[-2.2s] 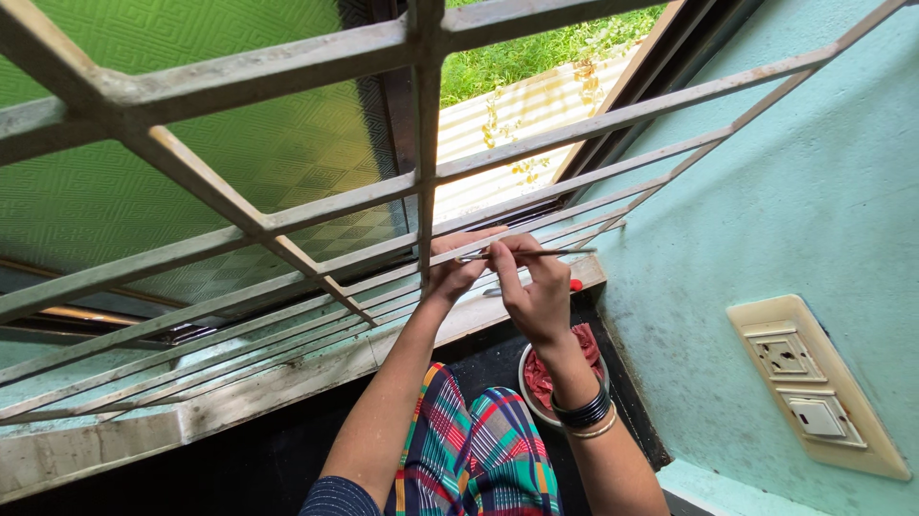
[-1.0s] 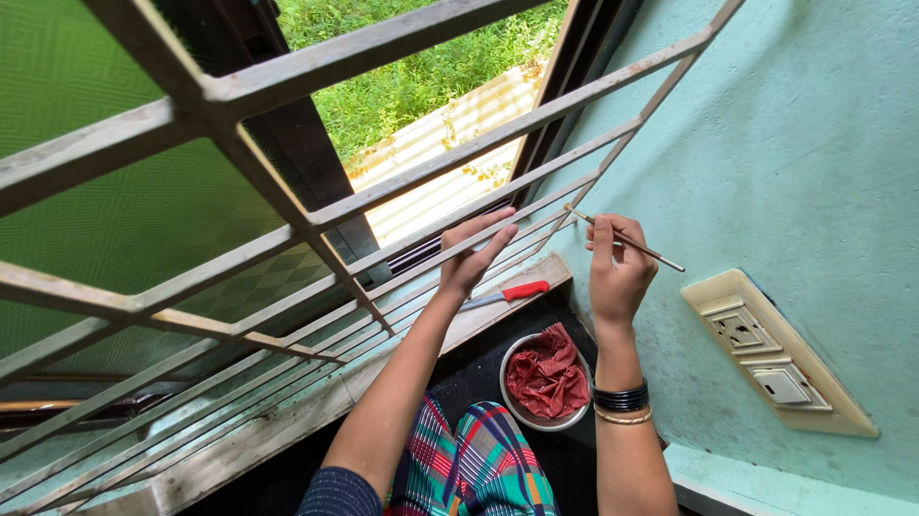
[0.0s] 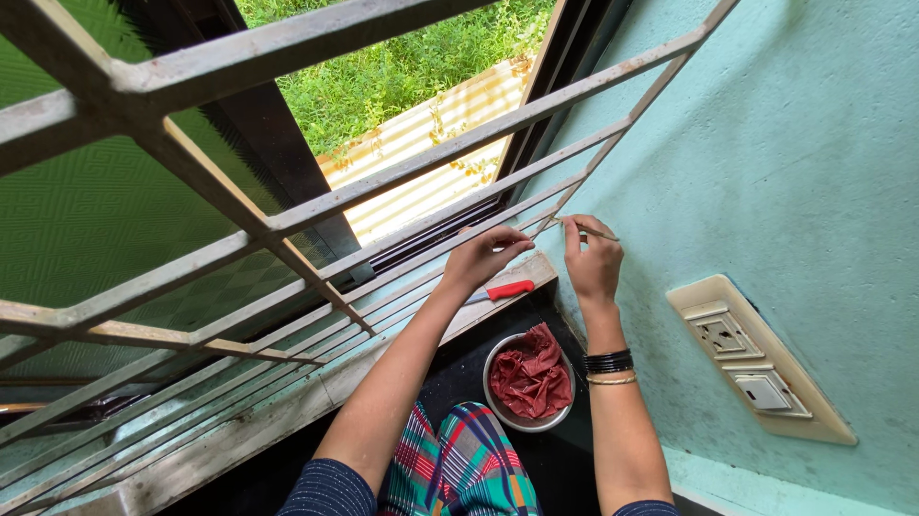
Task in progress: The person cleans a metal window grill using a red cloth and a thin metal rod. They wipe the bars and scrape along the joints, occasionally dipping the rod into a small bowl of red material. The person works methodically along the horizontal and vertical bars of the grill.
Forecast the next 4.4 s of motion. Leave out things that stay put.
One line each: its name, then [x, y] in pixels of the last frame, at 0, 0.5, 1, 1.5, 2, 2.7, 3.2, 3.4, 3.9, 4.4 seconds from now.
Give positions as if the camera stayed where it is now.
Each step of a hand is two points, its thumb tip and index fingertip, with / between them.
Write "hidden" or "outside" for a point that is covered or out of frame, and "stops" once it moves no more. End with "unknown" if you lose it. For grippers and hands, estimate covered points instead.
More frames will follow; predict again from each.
thin rod-like paintbrush: [584, 228] [602, 228] [597, 217] [574, 226] [511, 252] [444, 273] [432, 281] [430, 280] [485, 273] [533, 267]
left hand: [529, 249]/[527, 244] [529, 286]/[524, 273] [477, 271]/[459, 270] [486, 263]/[458, 256] [491, 267]/[459, 245] [462, 264]/[457, 266] [466, 264]/[462, 267] [449, 254]/[453, 265] [472, 271]/[455, 264] [491, 265]/[458, 261]
right hand: [574, 219]/[575, 219] [580, 213]/[579, 218] [571, 208]/[567, 213] [548, 218]/[544, 223] [500, 242]/[498, 244] [418, 274]/[416, 278] [400, 284]/[395, 286] [406, 282]/[404, 283] [465, 264]/[460, 267] [517, 257]/[512, 259]

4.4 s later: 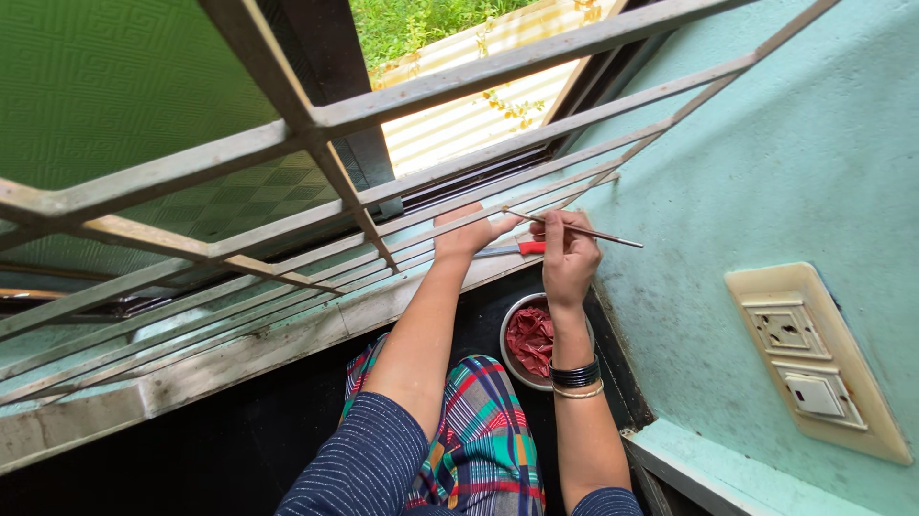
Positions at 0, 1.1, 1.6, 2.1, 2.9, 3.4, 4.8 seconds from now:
thin rod-like paintbrush: [574, 228] [614, 215] [595, 220] [522, 237] [515, 253] [506, 255] [449, 258]
left hand: [523, 220]/[486, 212] [511, 261]/[506, 257] [484, 244]/[486, 237] [480, 272]/[479, 266] [478, 194]/[477, 183] [495, 184]/[476, 192] [502, 178]/[475, 204]
right hand: [560, 214]/[552, 216] [598, 207]/[593, 209] [574, 208]/[570, 211] [513, 225]/[511, 227] [488, 240]/[486, 241] [473, 243]/[470, 245] [432, 259]/[430, 258]

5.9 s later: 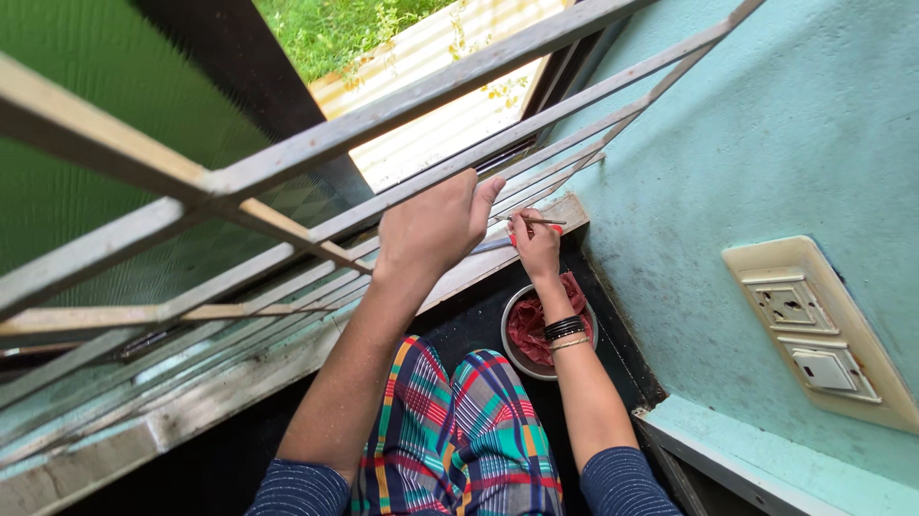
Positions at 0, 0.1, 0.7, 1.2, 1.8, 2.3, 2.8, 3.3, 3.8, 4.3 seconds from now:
thin rod-like paintbrush: [534, 219] [549, 215] [566, 211] [572, 216] [571, 212] [559, 222] [581, 233] [589, 244] [545, 279] [391, 308]
left hand: [499, 181]/[468, 207] [515, 176]/[483, 197] [543, 155]/[512, 184] [544, 153]/[513, 187] [547, 155]/[516, 187] [543, 153]/[512, 190] [541, 157]/[509, 177] [532, 160]/[507, 175] [461, 306]/[465, 290] [376, 296]/[379, 279]
right hand: [521, 213]/[518, 213] [534, 207]/[532, 207] [560, 202]/[557, 204] [559, 205]/[559, 203] [557, 204]/[553, 206] [541, 214]/[538, 214] [567, 220]/[560, 216] [575, 223]/[563, 215] [521, 266]/[520, 258] [372, 306]/[375, 299]

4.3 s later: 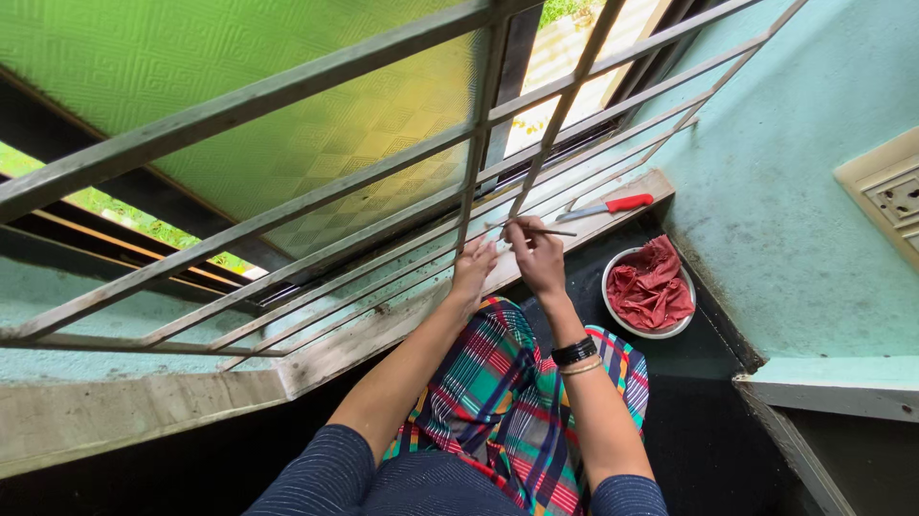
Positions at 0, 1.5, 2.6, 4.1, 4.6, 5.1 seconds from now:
thin rod-like paintbrush: [531, 229] [519, 250] [530, 250] [517, 265] [514, 239] [553, 253]
left hand: [492, 244]/[490, 234] [478, 251]/[478, 248] [510, 231]/[508, 223] [500, 237]/[494, 218] [499, 228]/[494, 213] [510, 230]/[497, 213]
right hand: [517, 226]/[516, 222] [503, 244]/[503, 243] [518, 231]/[518, 225] [507, 247]/[501, 239] [495, 236]/[489, 235] [521, 237]/[515, 236]

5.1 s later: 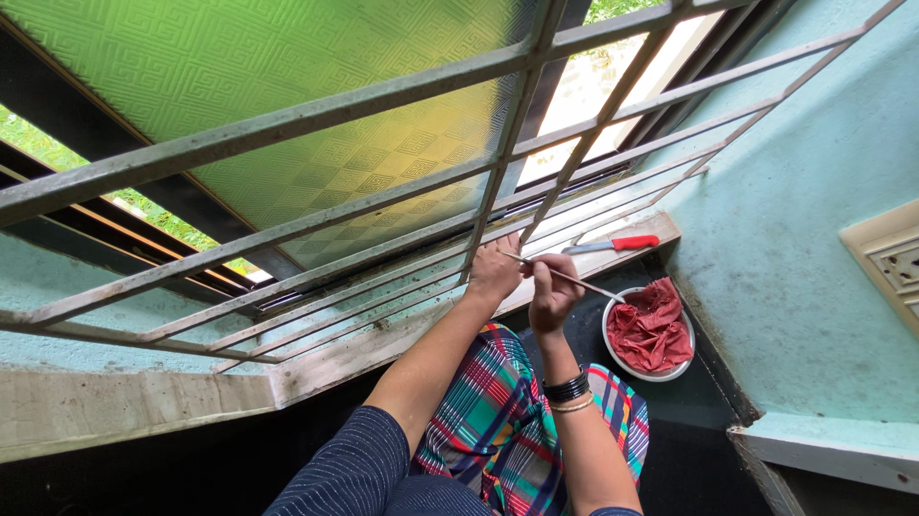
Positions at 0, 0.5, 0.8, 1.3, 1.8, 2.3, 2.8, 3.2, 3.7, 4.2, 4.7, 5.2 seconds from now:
thin rod-like paintbrush: [566, 277] [532, 260] [555, 240] [568, 235] [554, 251] [562, 265] [559, 261] [596, 269] [576, 222] [579, 216] [588, 219] [618, 232]
left hand: [522, 252]/[510, 235] [528, 236]/[507, 203] [529, 232]/[516, 216] [522, 227]/[525, 242] [536, 234]/[532, 223] [535, 215]/[526, 218] [539, 217]/[524, 218] [570, 215]/[531, 220] [543, 212]/[526, 211] [551, 206]/[528, 209] [553, 210]/[523, 213] [575, 213]/[523, 183]
right hand: [536, 259]/[530, 257] [522, 246]/[519, 245] [538, 230]/[536, 226] [545, 228]/[544, 221] [543, 233]/[546, 224] [551, 233]/[552, 223] [547, 230]/[549, 218] [569, 242]/[569, 233] [545, 210]/[542, 208] [542, 206]/[538, 205] [559, 204]/[555, 203] [590, 198]/[593, 190]

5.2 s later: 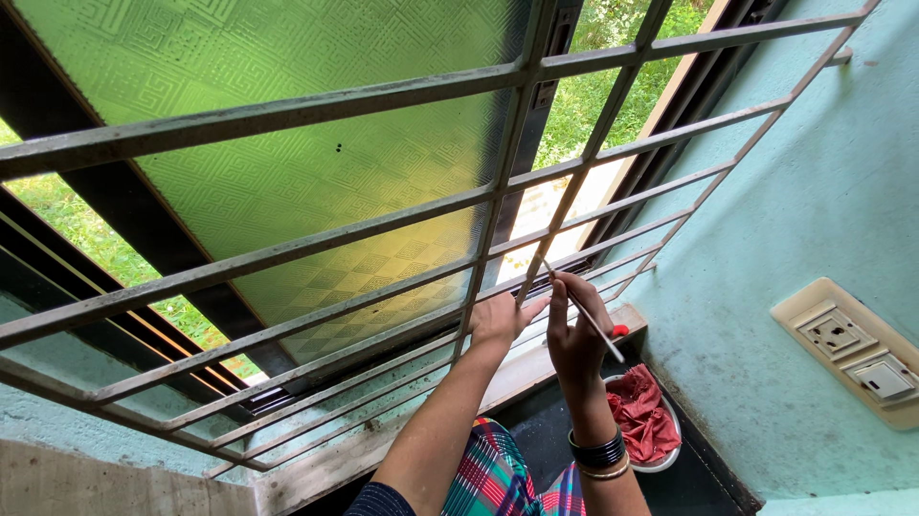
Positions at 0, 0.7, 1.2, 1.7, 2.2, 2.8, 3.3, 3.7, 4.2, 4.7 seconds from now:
thin rod-like paintbrush: [583, 311] [571, 302] [572, 291] [560, 292] [528, 288] [607, 264] [603, 258] [581, 261] [600, 266] [584, 259]
left hand: [549, 302]/[503, 279] [545, 302]/[514, 301] [541, 323]/[527, 310] [548, 281]/[532, 278] [542, 279]/[535, 278] [554, 279]/[521, 288] [559, 279]/[523, 286] [549, 279]/[522, 286] [550, 276]/[521, 285] [564, 277]/[521, 292]
right hand: [557, 285]/[559, 279] [549, 273]/[554, 268] [545, 270]/[546, 257] [530, 286]/[524, 272] [509, 284]/[502, 278] [561, 247]/[550, 246] [569, 240]/[565, 237] [550, 246]/[542, 245] [555, 249]/[551, 248] [563, 238]/[566, 234]

